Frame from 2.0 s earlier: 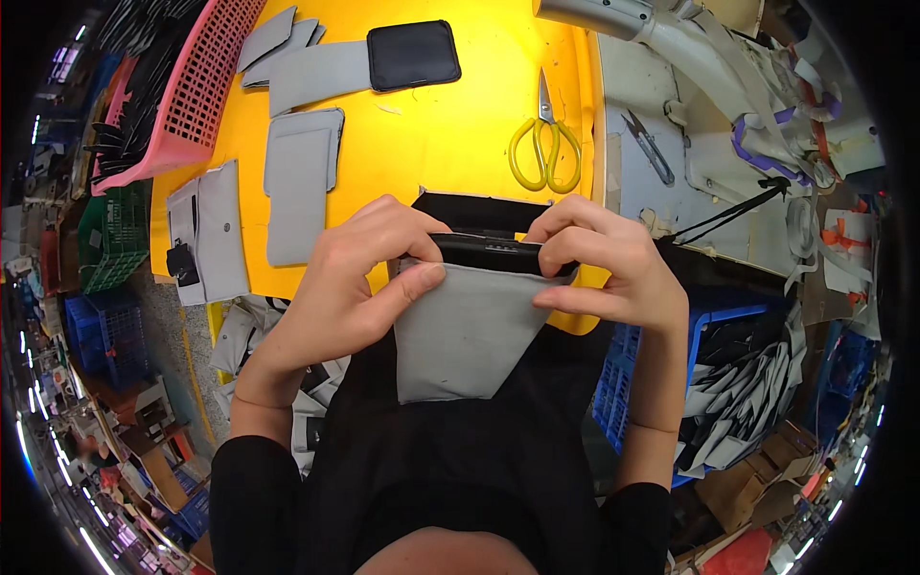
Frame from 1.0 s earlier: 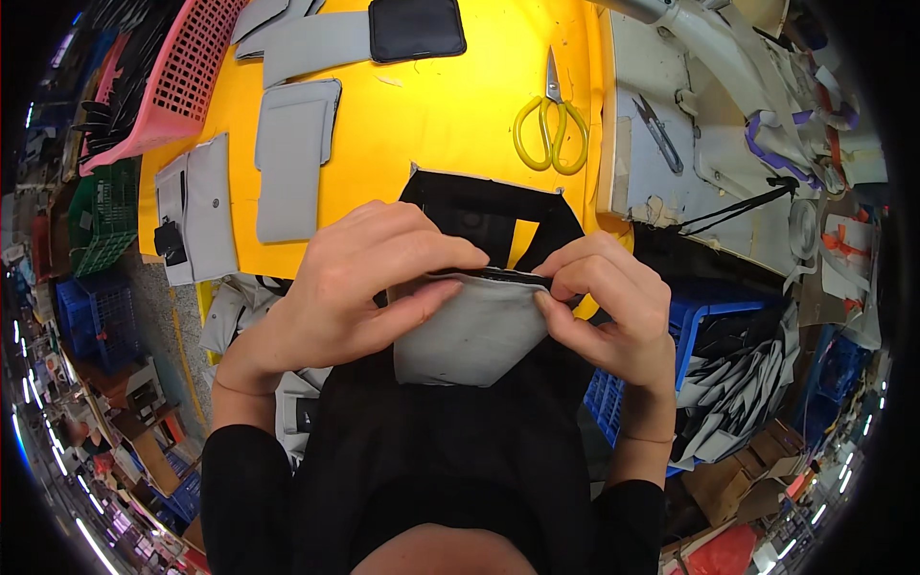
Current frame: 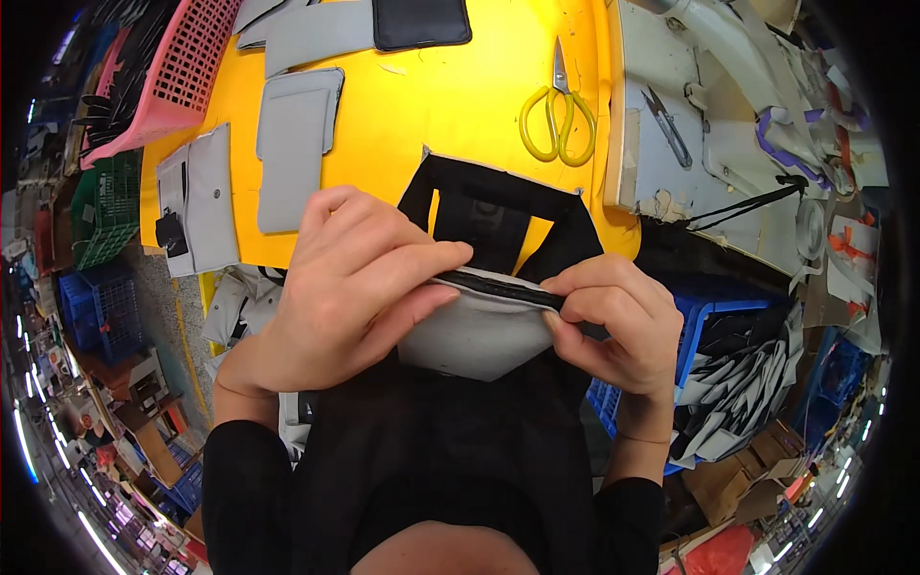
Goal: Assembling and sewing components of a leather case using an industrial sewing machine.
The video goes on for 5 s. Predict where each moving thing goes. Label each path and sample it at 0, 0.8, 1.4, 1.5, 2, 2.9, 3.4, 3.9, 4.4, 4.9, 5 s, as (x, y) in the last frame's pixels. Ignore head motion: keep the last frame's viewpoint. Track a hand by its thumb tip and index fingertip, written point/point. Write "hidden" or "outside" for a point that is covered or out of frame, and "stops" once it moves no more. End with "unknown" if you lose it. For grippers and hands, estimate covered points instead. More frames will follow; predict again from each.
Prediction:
grey leather case with black lining: (483, 302) (471, 286) (435, 14) (437, 11) outside outside outside outside outside outside outside
left hand: (438, 287)/(456, 266) (457, 186)/(445, 181) outside outside outside outside unknown
right hand: (551, 314)/(565, 321) (577, 253)/(592, 249) outside/(581, 6) outside/(581, 4) outside outside (498, 23)/(496, 7) (479, 18)/(474, 21) outside (523, 22)/(533, 16) (497, 29)/(510, 21)

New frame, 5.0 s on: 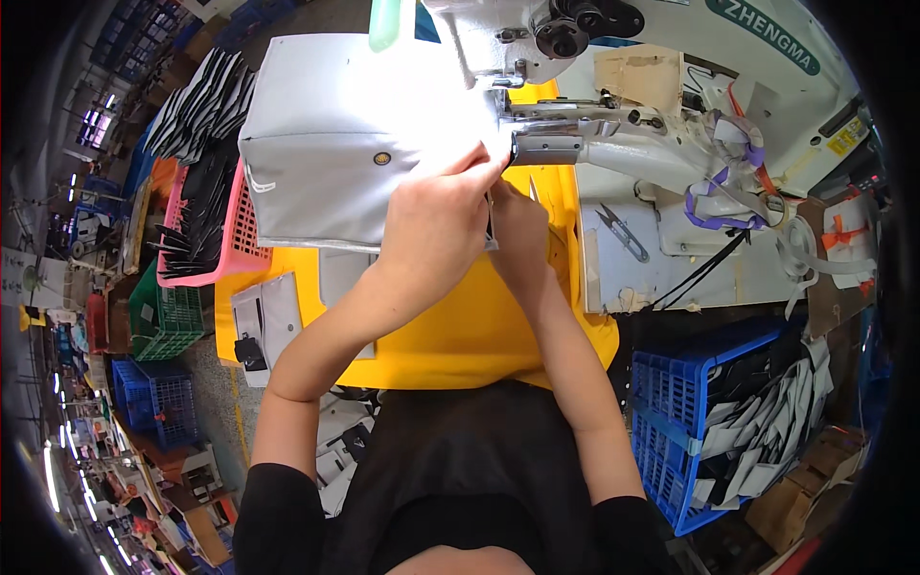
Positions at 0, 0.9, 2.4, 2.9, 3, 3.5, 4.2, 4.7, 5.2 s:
grey leather case with black lining: (368, 144) (374, 134) (375, 145) (394, 172) (389, 174) (388, 172) (379, 156) (388, 136) (393, 143)
left hand: (473, 196)/(503, 159) (504, 184)/(506, 149) (440, 224)/(439, 226) (449, 192)/(474, 202) (445, 185)/(466, 193) (478, 191)/(480, 190) (487, 168)/(481, 181) (485, 153)/(484, 148) (473, 155)/(486, 151)
right hand: (475, 199)/(483, 188) (463, 186)/(471, 174) (471, 239)/(481, 232) (509, 204)/(515, 199) (512, 204)/(516, 199) (521, 213)/(518, 212) (515, 208)/(514, 202) (510, 174)/(509, 174) (509, 175)/(510, 169)

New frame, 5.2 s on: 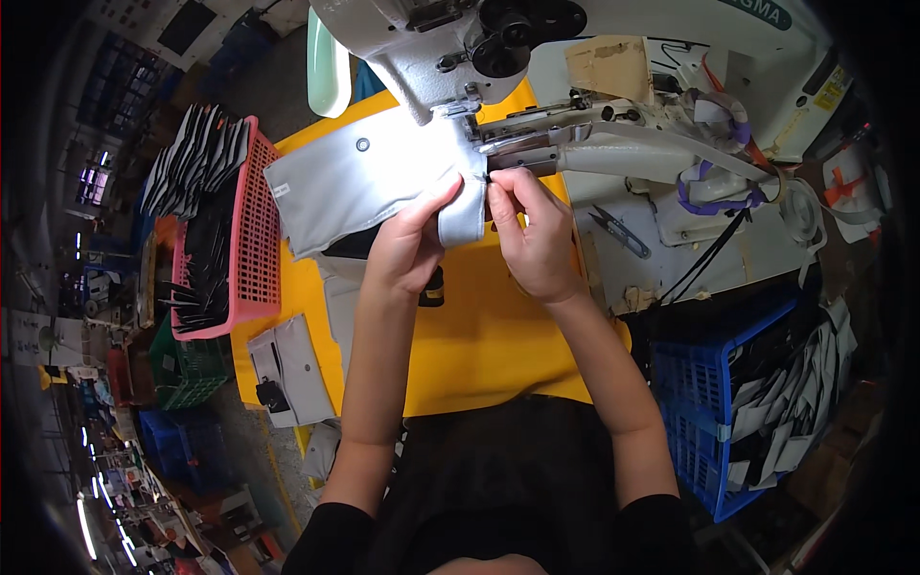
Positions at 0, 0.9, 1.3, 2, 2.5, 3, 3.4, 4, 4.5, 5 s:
left hand: (450, 183)/(464, 175) (454, 183)/(468, 179) (465, 196)/(474, 190) (446, 211)/(449, 190) (446, 183)/(456, 166) (433, 174)/(464, 166) (454, 193)/(461, 192) (461, 168)/(462, 167) (455, 179)/(468, 175) (469, 189)/(477, 201)
right hand: (489, 197)/(489, 191) (494, 186)/(491, 175) (488, 175)/(491, 174) (496, 191)/(495, 184) (496, 223)/(496, 209) (478, 197)/(487, 183) (502, 187)/(502, 177) (495, 177)/(494, 174) (492, 196)/(487, 184) (497, 181)/(490, 194)

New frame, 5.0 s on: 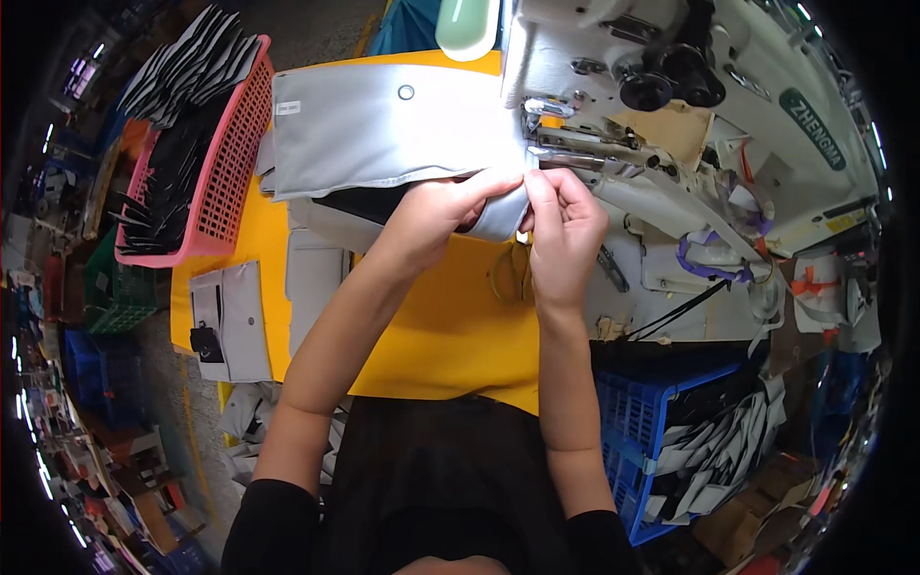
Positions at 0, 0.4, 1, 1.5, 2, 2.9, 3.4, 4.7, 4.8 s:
grey leather case with black lining: (395, 141) (385, 126) (384, 104) (388, 110) (377, 197) (373, 155) (395, 147) (401, 126) (404, 132)
left hand: (496, 183)/(496, 196) (514, 152)/(513, 165) (513, 155)/(497, 153) (507, 152)/(489, 157) (517, 143)/(503, 152) (440, 221)/(441, 222) (452, 218)/(456, 209) (432, 182)/(425, 146) (420, 167)/(414, 140)
right hand: (531, 185)/(518, 196) (534, 173)/(521, 184) (466, 200)/(476, 201) (464, 189)/(472, 195) (505, 193)/(490, 200) (501, 222)/(513, 233) (512, 217)/(530, 217) (504, 198)/(508, 202) (490, 210)/(497, 218)

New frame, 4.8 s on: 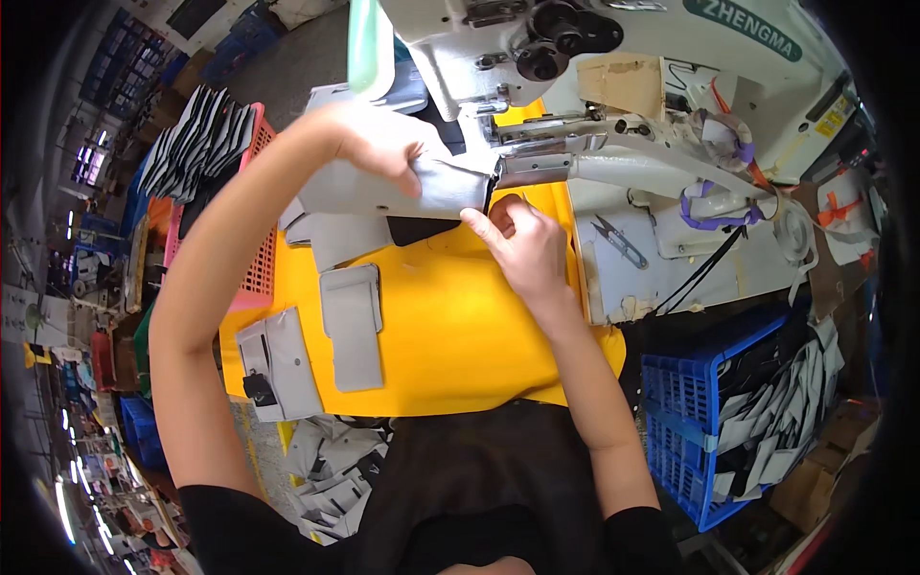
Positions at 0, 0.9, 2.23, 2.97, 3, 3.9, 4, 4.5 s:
grey leather case with black lining: (391, 165) (381, 165) (371, 156) (371, 172) (372, 173) (396, 221) (385, 223) (386, 225)
left hand: (411, 194)/(403, 170) (432, 188)/(432, 177) (468, 186)/(441, 190) (496, 158)/(453, 164) (496, 156)/(454, 163) (334, 144)/(346, 128) (237, 196)/(249, 180) (359, 194)/(383, 179)
right hand: (488, 218)/(498, 223) (506, 181)/(507, 191) (456, 211)/(456, 220) (470, 211)/(467, 227) (471, 212)/(468, 228) (520, 202)/(536, 232) (517, 209)/(535, 231) (528, 241)/(520, 235)

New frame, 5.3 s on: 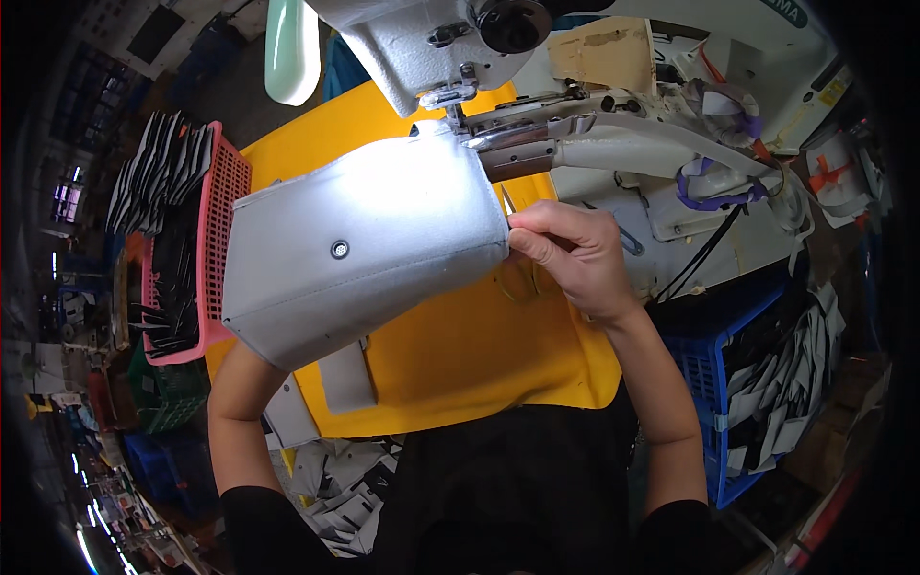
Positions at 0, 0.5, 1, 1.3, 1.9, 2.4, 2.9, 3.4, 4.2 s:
grey leather case with black lining: (362, 244) (367, 243) (342, 187) (337, 174) (336, 173) (343, 172) (334, 188) (368, 223) (364, 180)
left hand: (330, 180)/(393, 162) (308, 231)/(331, 204) (207, 227)/(247, 194) (206, 212)/(239, 188) (313, 126)/(333, 129) (238, 145)/(247, 143) (373, 140)/(365, 118) (403, 133)/(393, 136) (428, 217)/(448, 204)
right hand: (511, 244)/(502, 240) (501, 241)/(501, 241) (486, 181)/(486, 181) (481, 205)/(486, 198) (436, 209)/(451, 207) (444, 209)/(461, 227) (455, 213)/(470, 243) (494, 176)/(504, 216) unknown

